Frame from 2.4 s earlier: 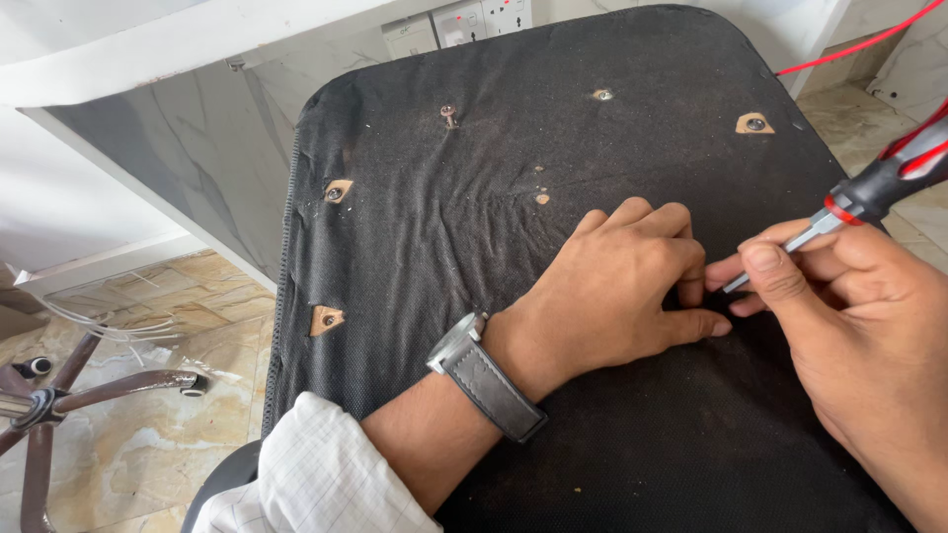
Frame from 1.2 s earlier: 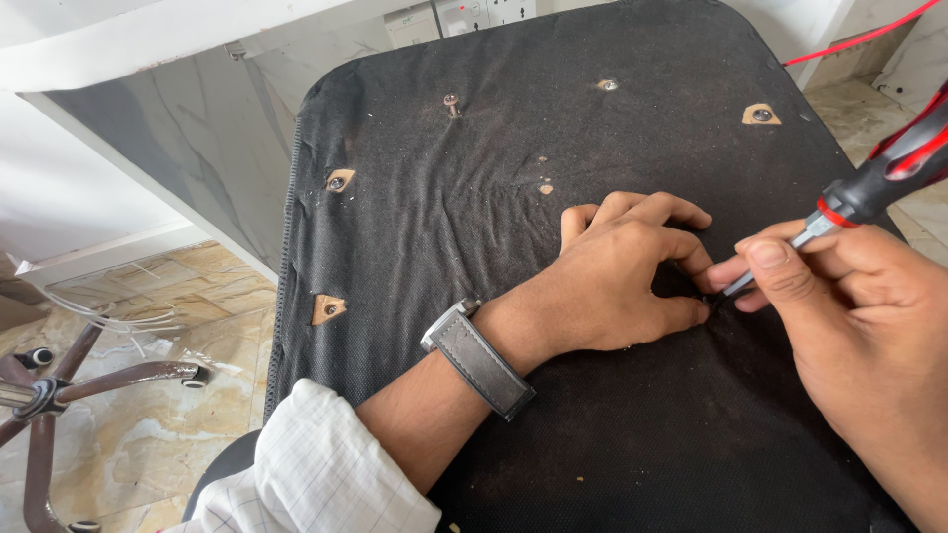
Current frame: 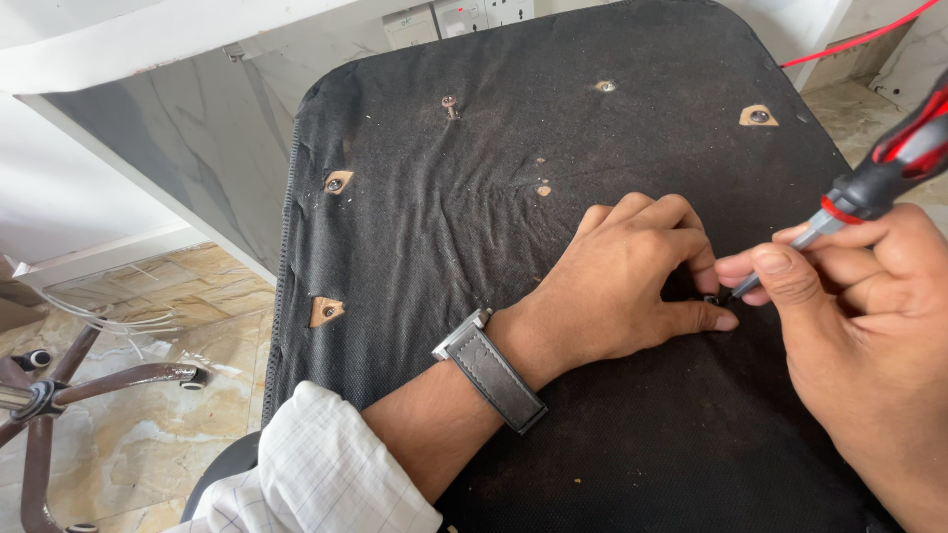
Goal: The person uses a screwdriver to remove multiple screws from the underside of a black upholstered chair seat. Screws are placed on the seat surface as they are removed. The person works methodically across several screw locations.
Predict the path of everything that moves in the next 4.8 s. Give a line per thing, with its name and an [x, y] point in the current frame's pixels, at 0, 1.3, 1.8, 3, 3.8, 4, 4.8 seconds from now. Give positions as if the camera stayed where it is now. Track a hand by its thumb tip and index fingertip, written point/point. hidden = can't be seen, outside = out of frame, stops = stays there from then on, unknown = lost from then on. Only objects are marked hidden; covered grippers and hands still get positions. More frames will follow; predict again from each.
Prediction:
red and black screwdriver: [859, 194] outside outside [824, 3] [862, 1] [849, 2] outside
black screw: [720, 298] hidden [573, 198] stops
left hand: [733, 335]/[698, 297] [625, 211]/[635, 203] [828, 262]/[788, 231] [764, 112]/[751, 95] [762, 116]/[748, 109] [760, 116]/[744, 106] [754, 114]/[737, 109]
right hand: [765, 240]/[774, 247] [905, 204]/[879, 209] outside [774, 34]/[794, 50] [799, 30]/[814, 34] [787, 35]/[802, 49] [764, 56]/[781, 69]

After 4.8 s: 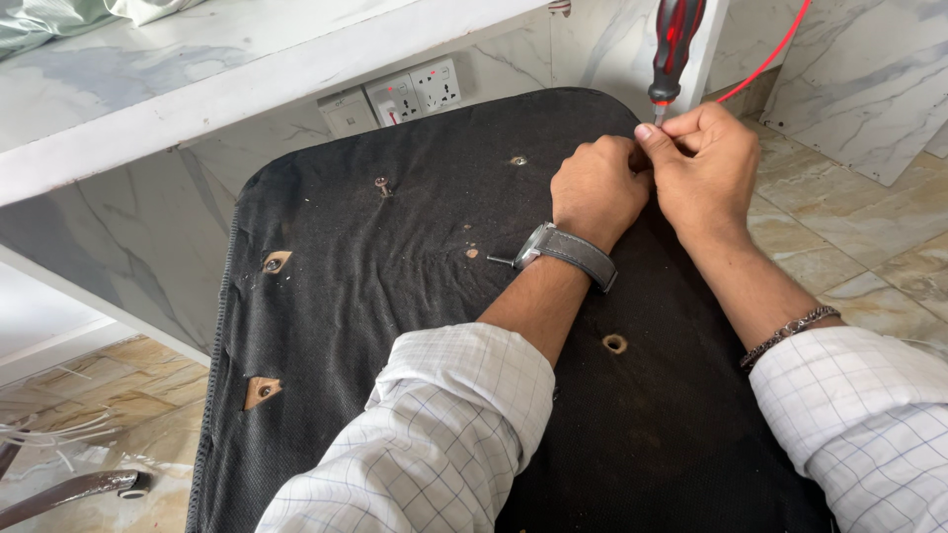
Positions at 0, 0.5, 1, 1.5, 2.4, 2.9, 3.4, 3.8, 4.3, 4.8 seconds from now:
red and black screwdriver: [667, 80] [680, 84] [663, 74] [651, 80] [690, 79] [660, 75] [679, 73] [688, 76] [661, 65] [669, 71]
left hand: [649, 170]/[636, 166] [648, 169]/[639, 170] [649, 166]/[642, 160] [647, 167]/[644, 167] [665, 170]/[650, 135] [655, 171]/[648, 131] [656, 173]/[649, 126] [655, 174]/[644, 126] [654, 171]/[650, 132] [651, 177]/[646, 118]

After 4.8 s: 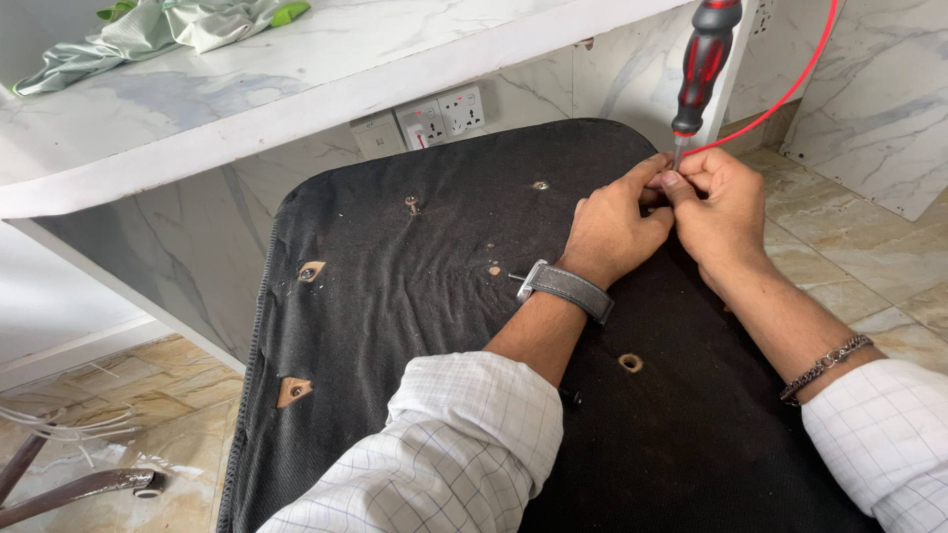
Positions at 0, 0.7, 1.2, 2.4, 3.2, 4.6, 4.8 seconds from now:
red and black screwdriver: [689, 114] [678, 125] [710, 107] [694, 109] [703, 118] [679, 119] [684, 121]

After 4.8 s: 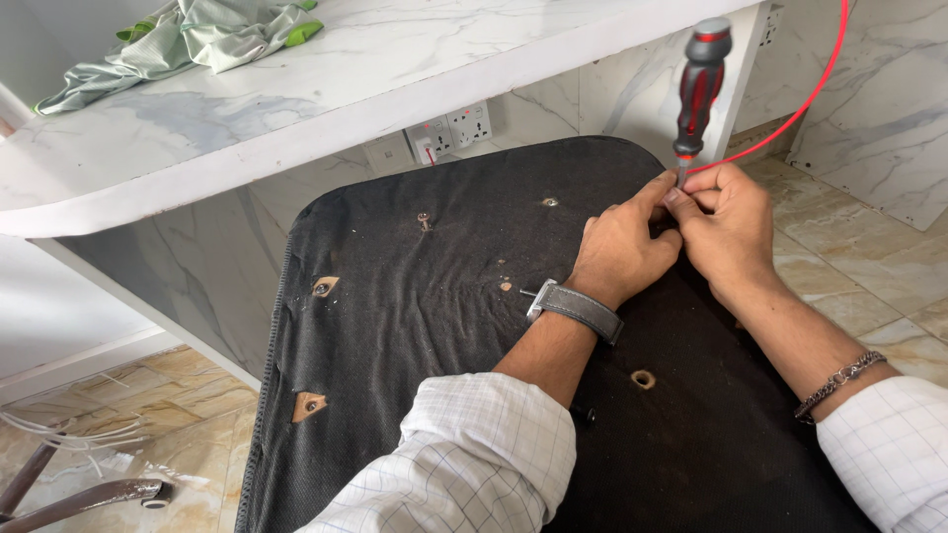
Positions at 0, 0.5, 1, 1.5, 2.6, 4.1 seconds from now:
red and black screwdriver: [689, 138] [699, 133] [673, 130] [701, 123] [702, 140] [656, 147]
left hand: [672, 236]/[669, 170] [675, 235]/[668, 179] [675, 234]/[665, 185] [668, 241]/[673, 165] [668, 241]/[674, 171] [676, 168]/[653, 141]

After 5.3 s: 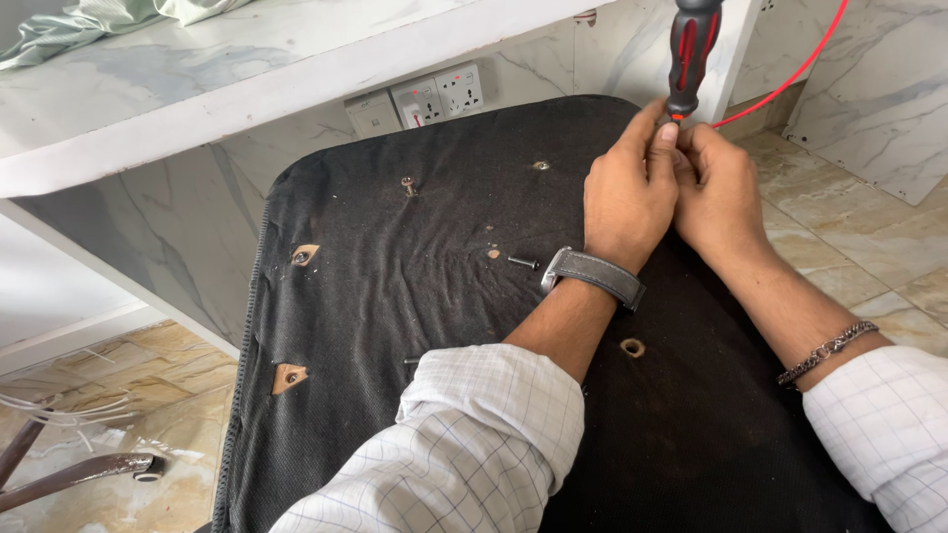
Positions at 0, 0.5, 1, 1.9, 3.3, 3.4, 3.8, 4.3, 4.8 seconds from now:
red and black screwdriver: [683, 98] [662, 106] [659, 102] [656, 101] [690, 102] [679, 102] [686, 103] [662, 104] [658, 104]
left hand: [675, 128]/[665, 103] [674, 137]/[664, 138] [671, 138]/[665, 137] [666, 138]/[665, 133] [680, 144]/[678, 128] [676, 147]/[671, 132] [682, 145]/[677, 132] [674, 142]/[673, 136] [673, 139]/[673, 136]

